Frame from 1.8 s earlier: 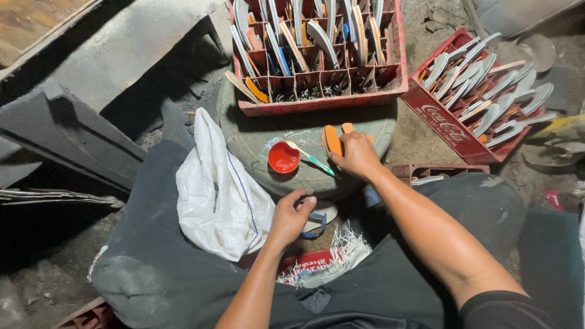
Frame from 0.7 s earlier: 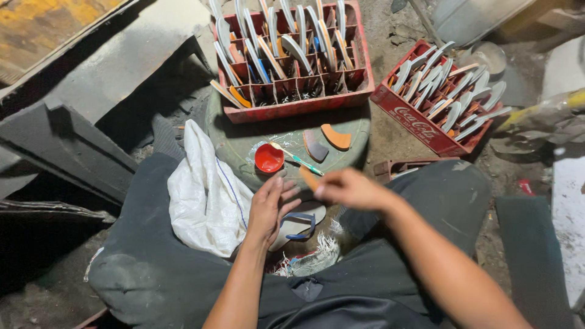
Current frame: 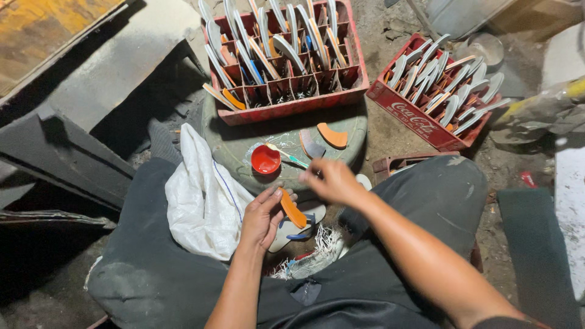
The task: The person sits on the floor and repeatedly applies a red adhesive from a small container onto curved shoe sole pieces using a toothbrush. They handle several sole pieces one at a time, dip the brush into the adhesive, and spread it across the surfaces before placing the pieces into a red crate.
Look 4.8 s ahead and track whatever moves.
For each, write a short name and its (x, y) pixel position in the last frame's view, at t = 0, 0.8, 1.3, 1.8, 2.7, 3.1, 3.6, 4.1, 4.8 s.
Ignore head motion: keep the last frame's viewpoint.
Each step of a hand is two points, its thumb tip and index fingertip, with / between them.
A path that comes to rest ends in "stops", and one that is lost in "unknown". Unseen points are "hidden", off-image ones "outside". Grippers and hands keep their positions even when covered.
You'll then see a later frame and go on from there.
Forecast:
curved orange sole piece: (292, 209) (288, 206) (286, 201) (286, 197) (284, 207) (283, 202) (284, 201) (282, 199) (286, 203)
curved orange sole piece: (311, 144) (304, 141) (323, 131) (291, 196) stops
curved orange sole piece: (333, 136) (333, 136) (333, 136) (333, 136) (333, 136) (324, 132) (330, 133) (298, 187) (297, 197)
left hand: (278, 193)/(282, 186) (274, 188)/(278, 180) (271, 185)/(277, 177) (278, 187)/(283, 176) (273, 188)/(283, 184) (271, 184)/(280, 179) (272, 183)/(281, 179) (270, 182)/(278, 173) (277, 185)/(280, 178)
right hand: (300, 178)/(308, 176) (303, 151)/(309, 132) (326, 151)/(332, 134) (294, 213)/(295, 193) (323, 174)/(315, 157) (327, 146)/(327, 133) (325, 144)/(330, 127) (300, 205)/(303, 188) (296, 208)/(298, 193)

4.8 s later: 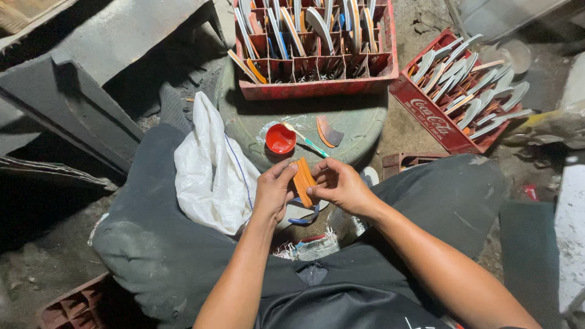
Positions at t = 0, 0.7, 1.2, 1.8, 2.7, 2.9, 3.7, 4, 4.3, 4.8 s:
curved orange sole piece: (309, 181) (315, 175) (305, 185) (305, 181) (335, 153) (353, 120) (324, 124) (322, 124) (329, 132) (329, 132)
left hand: (292, 166)/(296, 159) (303, 174)/(298, 151) (295, 163)/(302, 162) (293, 165)/(301, 160) (290, 165)/(294, 162) (300, 169)/(302, 166) (306, 176)/(302, 172) (308, 177)/(302, 171) (307, 181)/(304, 175) (353, 212)/(363, 226)
right hand: (311, 191)/(314, 176) (312, 196)/(320, 176) (316, 201)/(307, 179) (300, 201)/(313, 163) (330, 169)/(331, 153) (350, 136)/(360, 119) (317, 132)/(329, 115) (317, 134)/(329, 113) (373, 107)/(379, 89) (412, 214)/(437, 177)

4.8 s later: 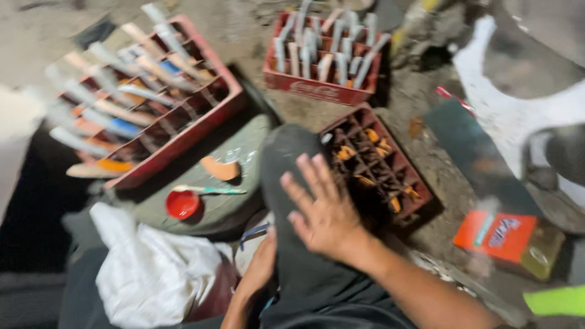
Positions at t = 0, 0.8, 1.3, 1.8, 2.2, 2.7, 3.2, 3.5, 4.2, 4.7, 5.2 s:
green and white toothbrush: (210, 190) (210, 190) (210, 190) (204, 190) (195, 190) (202, 187) (238, 84) (232, 84) (219, 88) (209, 94) (188, 115)
small red adhesive cup: (183, 204) (183, 204) (183, 204) (183, 204) (183, 204) (184, 190) (193, 184) (193, 178) (188, 185) stops
curved orange sole piece: (219, 169) (219, 169) (219, 169) (219, 169) (219, 169) (219, 169) (219, 169) (219, 169) (211, 159) (199, 218) (188, 249)
left hand: (270, 231)/(294, 233) (211, 253)/(209, 245) outside (153, 279)/(150, 268) (184, 218)/(172, 215) (192, 190)/(163, 172) (201, 185)/(172, 167) (189, 170)/(181, 169) (227, 159)/(206, 158) (184, 229)/(191, 213) (172, 264)/(176, 251)
right hand: (291, 217)/(286, 175) (394, 203)/(392, 203) (291, 165)/(290, 161) (213, 195)/(216, 193) (207, 192)/(209, 191) (211, 191)/(214, 189) (229, 113)/(238, 117) (226, 113)/(236, 115) (226, 116)/(234, 114) (216, 124)/(222, 126) (200, 141)/(204, 137)

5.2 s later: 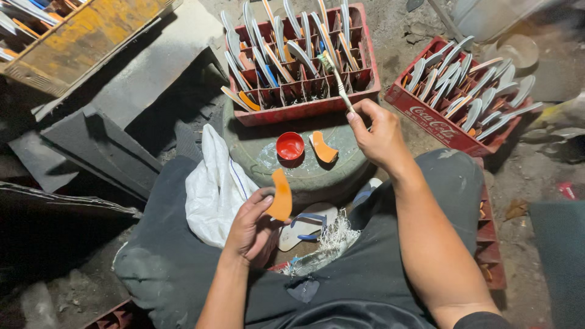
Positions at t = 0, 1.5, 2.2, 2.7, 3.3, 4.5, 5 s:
green and white toothbrush: (341, 89) (306, 150) (298, 185) (303, 170) (294, 197) (303, 164) (301, 152)
curved orange sole piece: (281, 196) (258, 183) (269, 190) (276, 195) (268, 189) (273, 192) (279, 186)
left hand: (269, 199)/(275, 192) (243, 185)/(247, 180) (250, 189)/(257, 188) (255, 192)/(263, 192) (250, 189)/(258, 189) (267, 207)/(264, 182) (264, 197)/(275, 185)
right hand: (350, 113)/(352, 112) (327, 152)/(327, 149) (328, 189)/(316, 176) (333, 183)/(324, 171) (328, 200)/(315, 190) (297, 189)/(300, 202) (317, 174)/(314, 163)

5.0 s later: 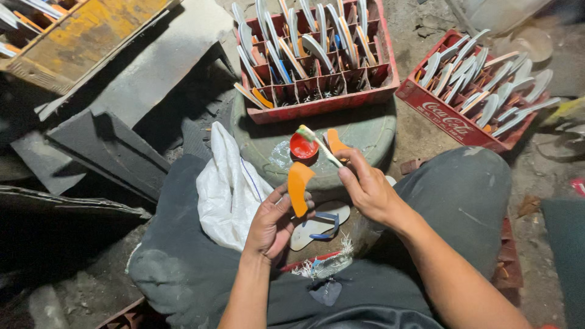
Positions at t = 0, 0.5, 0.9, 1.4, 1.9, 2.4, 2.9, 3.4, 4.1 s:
green and white toothbrush: (327, 153) (328, 163) (335, 161) (319, 171) (331, 165) (352, 144) (399, 67) (386, 66) (384, 70)
curved orange sole piece: (298, 187) (290, 181) (285, 179) (291, 183) (282, 177) (276, 182) (261, 125) (288, 96) (293, 104)
left hand: (286, 199)/(296, 186) (283, 197)/(290, 181) (276, 195)/(285, 179) (281, 194)/(290, 180) (275, 192)/(282, 178) (263, 195)/(273, 179) (250, 146)/(251, 134) (280, 99)/(282, 92) (288, 100)/(282, 105)
right hand: (341, 175)/(337, 163) (348, 179)/(338, 165) (351, 175)/(343, 162) (343, 179)/(335, 166) (352, 177)/(345, 164) (369, 153)/(364, 142) (405, 88)/(403, 81) (398, 85)/(397, 77) (395, 86)/(394, 75)

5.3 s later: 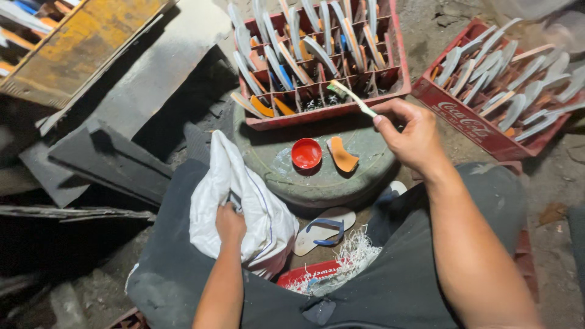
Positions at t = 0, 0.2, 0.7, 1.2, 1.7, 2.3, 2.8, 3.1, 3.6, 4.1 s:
green and white toothbrush: (359, 102) (359, 103) (364, 107) (362, 109) (329, 151) (312, 158) (331, 167) (340, 201) (326, 205) (311, 225)
long curved grey sole piece: hidden hidden hidden hidden (173, 288) (185, 283) (220, 240) (259, 225) (282, 243) (285, 239)
left hand: (239, 206)/(234, 198) (241, 202)/(228, 190) (233, 201)/(232, 200) (196, 206)/(194, 202) outside/(172, 322) outside/(171, 296) (229, 281)/(225, 246) (259, 252)/(269, 228) (280, 275)/(295, 250) (284, 275)/(296, 247)
right hand: (377, 119)/(375, 108) (378, 120)/(374, 109) (380, 122)/(379, 112) (381, 128)/(378, 117) (350, 159)/(344, 149) (328, 162)/(322, 157) (344, 175)/(340, 165) (357, 204)/(351, 195) (343, 224)/(336, 210) (336, 239)/(326, 224)

